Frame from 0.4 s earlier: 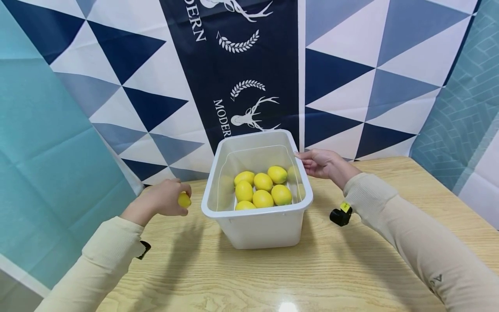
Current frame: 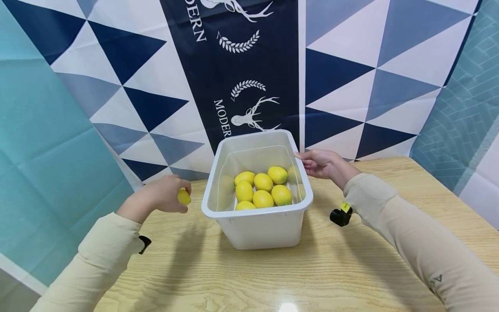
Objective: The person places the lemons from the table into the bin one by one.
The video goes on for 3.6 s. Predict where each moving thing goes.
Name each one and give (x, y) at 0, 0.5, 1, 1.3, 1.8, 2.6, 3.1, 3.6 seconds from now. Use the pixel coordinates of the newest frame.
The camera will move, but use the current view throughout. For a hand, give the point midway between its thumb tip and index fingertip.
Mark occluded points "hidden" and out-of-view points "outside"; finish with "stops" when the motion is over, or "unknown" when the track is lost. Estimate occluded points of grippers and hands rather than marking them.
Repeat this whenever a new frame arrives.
yellow lemon: (183, 197) (185, 191) (191, 184) (195, 183) (200, 178) (221, 165) (233, 160) hidden
left hand: (195, 203) (198, 198) (205, 191) (208, 189) (216, 185) (235, 171) (246, 167) unknown

